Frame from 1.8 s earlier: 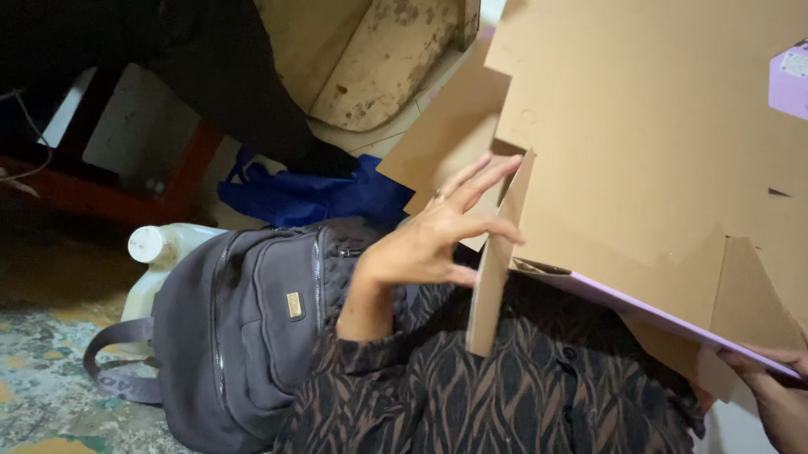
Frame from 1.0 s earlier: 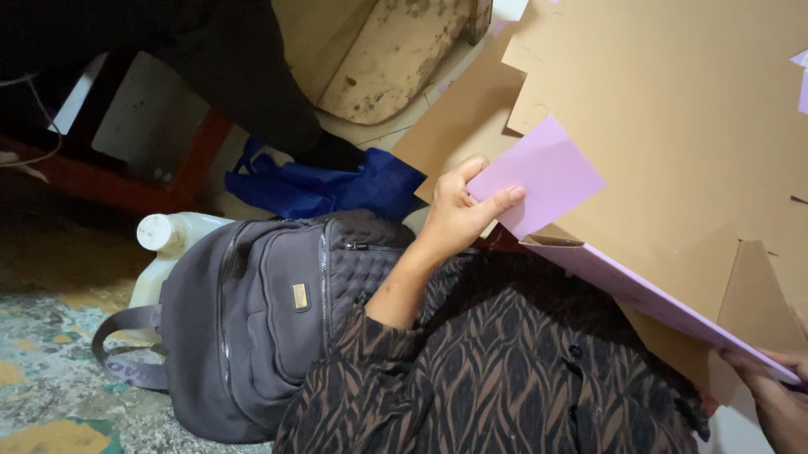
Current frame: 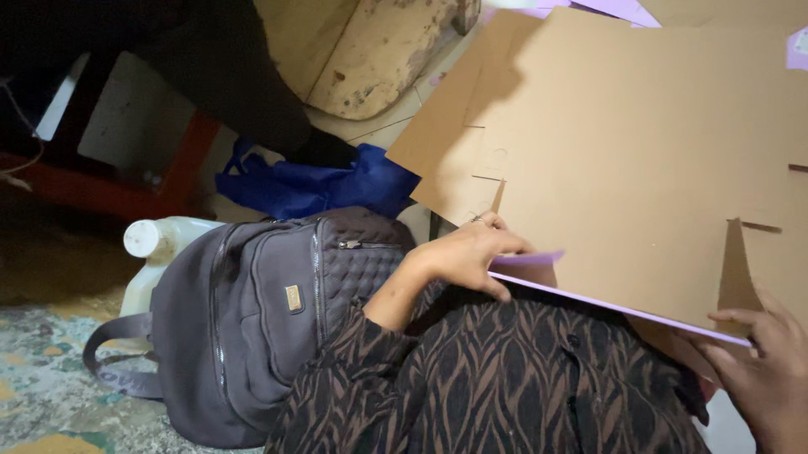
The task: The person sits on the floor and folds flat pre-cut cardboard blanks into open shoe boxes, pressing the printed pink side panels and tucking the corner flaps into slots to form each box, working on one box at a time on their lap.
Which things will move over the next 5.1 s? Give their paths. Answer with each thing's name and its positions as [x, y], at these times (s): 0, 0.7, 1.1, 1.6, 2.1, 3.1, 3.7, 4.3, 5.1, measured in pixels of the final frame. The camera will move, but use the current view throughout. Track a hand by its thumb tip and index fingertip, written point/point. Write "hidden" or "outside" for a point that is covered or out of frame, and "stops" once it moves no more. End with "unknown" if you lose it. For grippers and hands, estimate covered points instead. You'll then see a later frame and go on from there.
pink and brown cardboard shoe box blank: [631, 158] [684, 149] outside outside outside outside outside outside outside
left hand: [501, 300]/[532, 256] [519, 314]/[543, 305] [386, 97]/[429, 49] outside [586, 69]/outside [636, 84]/outside [604, 71]/[618, 27] [613, 81]/[623, 29] [588, 104]/[606, 37]
right hand: [693, 337]/[724, 323] [739, 390]/[761, 380] outside outside outside outside outside outside outside

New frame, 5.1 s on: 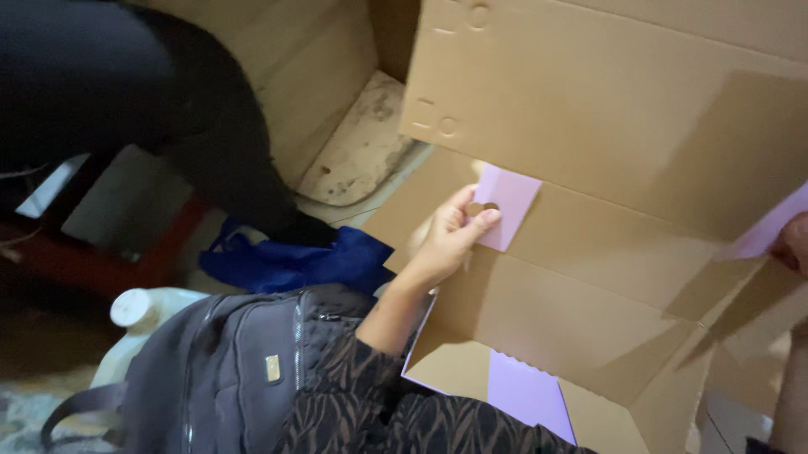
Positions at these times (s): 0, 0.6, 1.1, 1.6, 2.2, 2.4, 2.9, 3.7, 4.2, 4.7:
pink and brown cardboard shoe box blank: [619, 214] [580, 214] [593, 222] [587, 249] [690, 212] [668, 270] [605, 274] [546, 247] [533, 245] [582, 268]
left hand: [497, 215]/[502, 192] [453, 196]/[453, 188] [427, 124]/[463, 116] [525, 164]/[525, 117] [537, 241]/[532, 157] [617, 380]/[673, 293] [501, 360]/[568, 354] [414, 285]/[417, 284] [380, 267]/[416, 239] [419, 277]/[443, 261]

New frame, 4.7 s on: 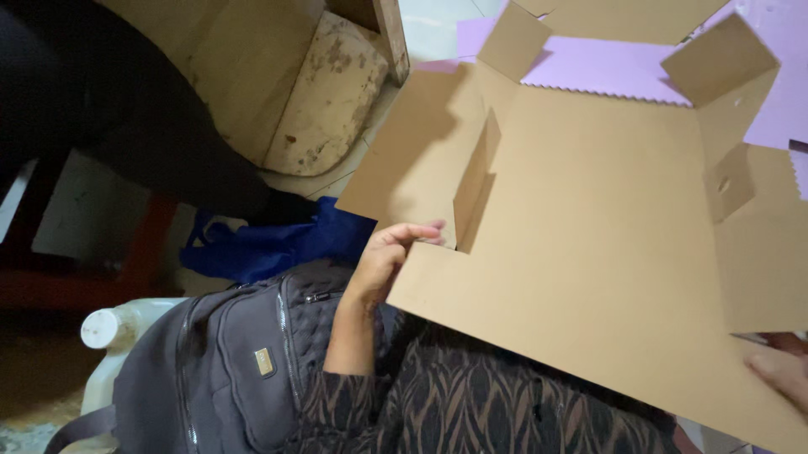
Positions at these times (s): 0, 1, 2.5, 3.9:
pink and brown cardboard shoe box blank: [593, 214] [599, 185] [573, 181] [576, 159]
left hand: [408, 255]/[433, 233] [469, 187]/[462, 186] [457, 184]/[451, 166] [449, 201]/[437, 163]
right hand: [743, 360]/[750, 325] [740, 287]/[770, 291] [618, 310]/[628, 245] [606, 221]/[630, 231]

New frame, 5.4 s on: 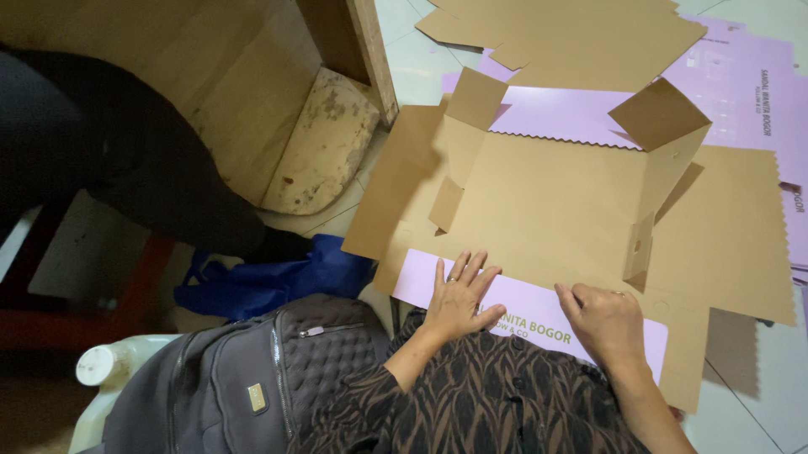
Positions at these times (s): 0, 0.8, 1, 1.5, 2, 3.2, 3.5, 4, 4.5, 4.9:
pink and brown cardboard shoe box blank: [549, 214] [537, 226] [518, 218] [523, 213] [528, 216] [518, 209] [515, 209] [515, 212] [502, 212] [481, 215]
left hand: [503, 311]/[495, 270] [494, 320]/[486, 276] [492, 321]/[483, 276] [491, 317]/[483, 271] [487, 313]/[482, 268] [528, 297]/[519, 259] [567, 309]/[538, 284] [567, 305]/[520, 292] [524, 304]/[479, 290] [518, 326]/[471, 312]
right hand: [558, 289]/[578, 311] [555, 297]/[569, 309] [561, 303]/[567, 299] [560, 290]/[579, 308] [557, 293]/[575, 314] [611, 336]/[625, 327] [612, 326]/[620, 325] [626, 320]/[627, 317] [591, 329]/[605, 325] [552, 346]/[566, 329]

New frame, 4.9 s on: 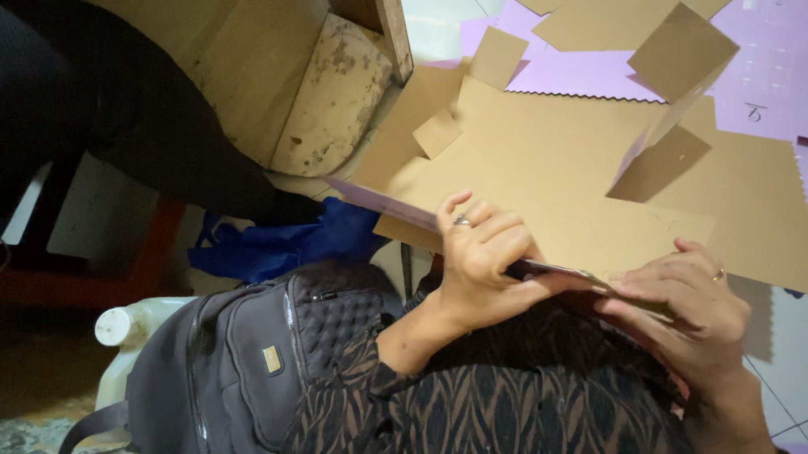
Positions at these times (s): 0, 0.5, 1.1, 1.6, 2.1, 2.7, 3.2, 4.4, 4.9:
pink and brown cardboard shoe box blank: [537, 164] [521, 157] [534, 158] [565, 152] [557, 164] [580, 169] [575, 153] [552, 147] [505, 167]
left hand: [577, 279]/[527, 265] [566, 250]/[528, 270] [541, 247]/[504, 212] [531, 246]/[498, 241] [497, 201]/[475, 187] [539, 262]/[534, 235] [546, 243]/[537, 227] [602, 250]/[587, 244] [601, 272]/[583, 265]
right hand: [603, 303]/[621, 285] [591, 316]/[586, 239] [599, 272]/[589, 257] [547, 241]/[539, 210] [620, 317]/[594, 271] [618, 249]/[615, 225] [602, 222]/[603, 206] [604, 253]/[597, 256] [606, 256]/[604, 263]

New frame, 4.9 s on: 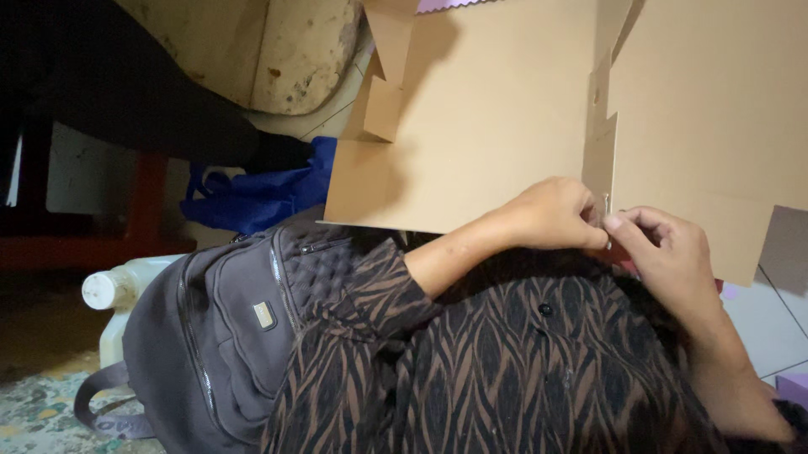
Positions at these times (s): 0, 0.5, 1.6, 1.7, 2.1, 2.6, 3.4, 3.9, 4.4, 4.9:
pink and brown cardboard shoe box blank: [492, 113] [484, 110] [483, 104] [482, 105] [478, 106] [479, 108] [475, 106] [473, 109] stops
left hand: [600, 243]/[582, 233] [605, 229]/[576, 227] [581, 216]/[570, 224] [579, 220]/[572, 226] [573, 224]/[574, 221] [569, 227]/[572, 223] [558, 232]/[561, 228] [557, 233]/[559, 228] [553, 234]/[562, 226] [563, 241]/[565, 233]
right hand: [611, 222]/[608, 228] [612, 212]/[606, 231] [610, 214]/[603, 231] [609, 216]/[602, 231] [605, 218]/[598, 234] [601, 216]/[610, 232] [583, 223]/[593, 236] [584, 229]/[599, 244] [579, 234]/[588, 244] [580, 235]/[587, 250]

